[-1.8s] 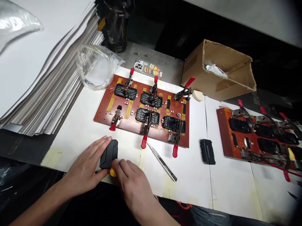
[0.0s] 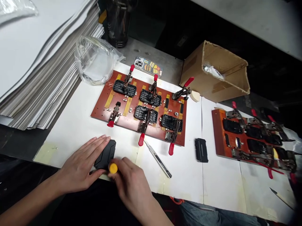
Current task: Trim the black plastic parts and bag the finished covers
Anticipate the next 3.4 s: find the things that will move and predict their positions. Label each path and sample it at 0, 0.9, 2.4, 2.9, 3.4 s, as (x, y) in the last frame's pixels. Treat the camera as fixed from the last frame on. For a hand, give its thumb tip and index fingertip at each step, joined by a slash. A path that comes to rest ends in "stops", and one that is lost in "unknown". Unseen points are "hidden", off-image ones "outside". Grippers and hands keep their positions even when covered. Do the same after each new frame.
black faceted plastic cover: (105, 155) (106, 155) hidden hidden (77, 185)
yellow and white sponge pad: (113, 168) (113, 158) (86, 92) stops
orange air blow gun: (177, 201) (177, 201) (173, 195) outside hidden
right hand: (114, 165)/(109, 156) (113, 163)/(109, 157) (164, 185)/(163, 185) outside unknown

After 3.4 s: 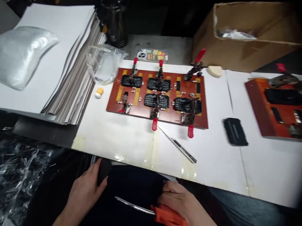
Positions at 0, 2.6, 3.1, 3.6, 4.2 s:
black faceted plastic cover: (103, 171) hidden (128, 143) stops
orange air blow gun: hidden (219, 197) (215, 192) stops
black ribbed plastic part: (235, 132) (235, 132) (235, 132) (267, 137) (169, 98)

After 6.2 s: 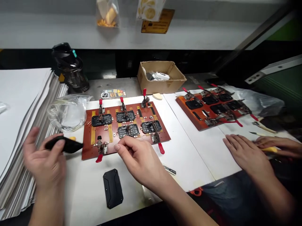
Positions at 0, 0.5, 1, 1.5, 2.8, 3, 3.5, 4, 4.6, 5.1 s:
black ribbed plastic part: (65, 145) (97, 174) (71, 144) (100, 135) (102, 137) stops
small clear plastic bag: hidden hidden hidden hidden hidden hidden hidden hidden (109, 160) (113, 181)
left hand: (70, 139)/(41, 126) (93, 166)/(82, 149) (58, 149)/(45, 139) (95, 133)/(96, 128) (95, 142)/(94, 130) (77, 142)/(76, 136) (81, 114)/(77, 116) unknown
right hand: (116, 144)/(119, 155) (106, 181)/(109, 175) (121, 157)/(118, 152) (124, 165)/(122, 172) (104, 167)/(110, 179) (113, 166)/(121, 180) (122, 186)/(131, 198) (131, 184)/(140, 196) (114, 158)/(106, 156) (123, 164)/(120, 167)

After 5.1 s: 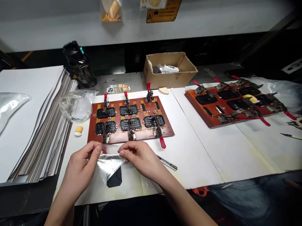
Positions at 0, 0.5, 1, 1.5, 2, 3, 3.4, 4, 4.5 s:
black faceted plastic cover: (114, 173) (114, 173) (114, 173) (114, 173) (114, 173) (112, 171) (112, 167) (102, 171) (98, 177)
small clear plastic bag: (109, 165) (112, 163) (105, 152) (109, 158) (108, 157) (97, 166) (94, 160) (96, 175) (99, 182)
left hand: (104, 146)/(104, 149) (112, 150)/(113, 151) (112, 161)/(110, 164) (109, 159)/(108, 169) (103, 163)/(100, 168) (92, 172)/(91, 170) (92, 163)/(90, 166) (92, 163)/(90, 164) (95, 169)/(96, 167)
right hand: (119, 151)/(118, 155) (117, 155)/(117, 157) (113, 160)/(118, 162) (116, 159)/(120, 159) (124, 154)/(116, 150) (114, 183)/(111, 155) (117, 167)/(122, 174) (104, 173)/(105, 178) (102, 177)/(107, 183)

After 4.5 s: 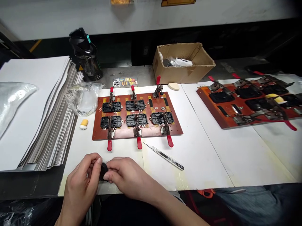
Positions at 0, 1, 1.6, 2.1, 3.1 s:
black faceted plastic cover: (104, 171) (104, 142) (102, 158) (104, 156) (95, 156)
small clear plastic bag: (104, 175) (101, 156) (105, 164) (103, 162) (95, 161)
left hand: (101, 162)/(101, 160) (84, 167)/(92, 177) (101, 164)/(100, 160) (102, 155)/(100, 154) (100, 156)/(96, 144)
right hand: (107, 171)/(112, 178) (106, 158)/(97, 159) (125, 145)/(124, 137) (104, 176)/(120, 174) (106, 163)/(116, 166)

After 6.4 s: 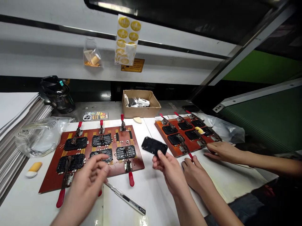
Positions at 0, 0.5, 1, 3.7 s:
black ribbed plastic part: (154, 147) (125, 135) (125, 137) hidden
left hand: (109, 167)/(108, 160) (122, 139)/(122, 132) (122, 140)/(121, 135) (100, 144)/(99, 138)
right hand: (154, 152)/(153, 160) (127, 133)/(129, 137) (130, 122)/(134, 126) (94, 121)/(98, 120)

